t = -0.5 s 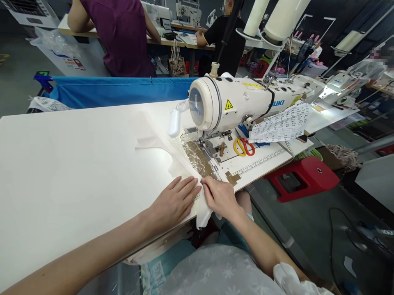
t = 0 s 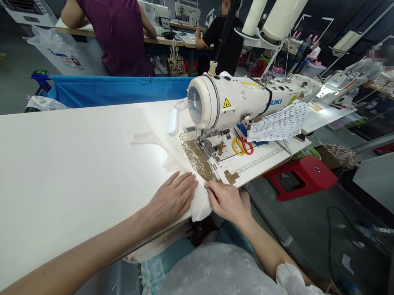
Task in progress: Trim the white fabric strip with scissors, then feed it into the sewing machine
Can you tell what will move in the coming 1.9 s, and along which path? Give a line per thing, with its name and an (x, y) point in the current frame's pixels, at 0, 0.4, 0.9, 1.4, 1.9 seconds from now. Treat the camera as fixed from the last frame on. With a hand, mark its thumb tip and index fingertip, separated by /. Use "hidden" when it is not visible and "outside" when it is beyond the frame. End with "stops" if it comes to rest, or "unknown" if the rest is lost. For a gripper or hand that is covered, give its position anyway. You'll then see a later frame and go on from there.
right hand: (211, 190)/(207, 190) (206, 184)/(203, 184) (214, 191)/(211, 192) (206, 185)/(202, 184) (206, 186)/(204, 189)

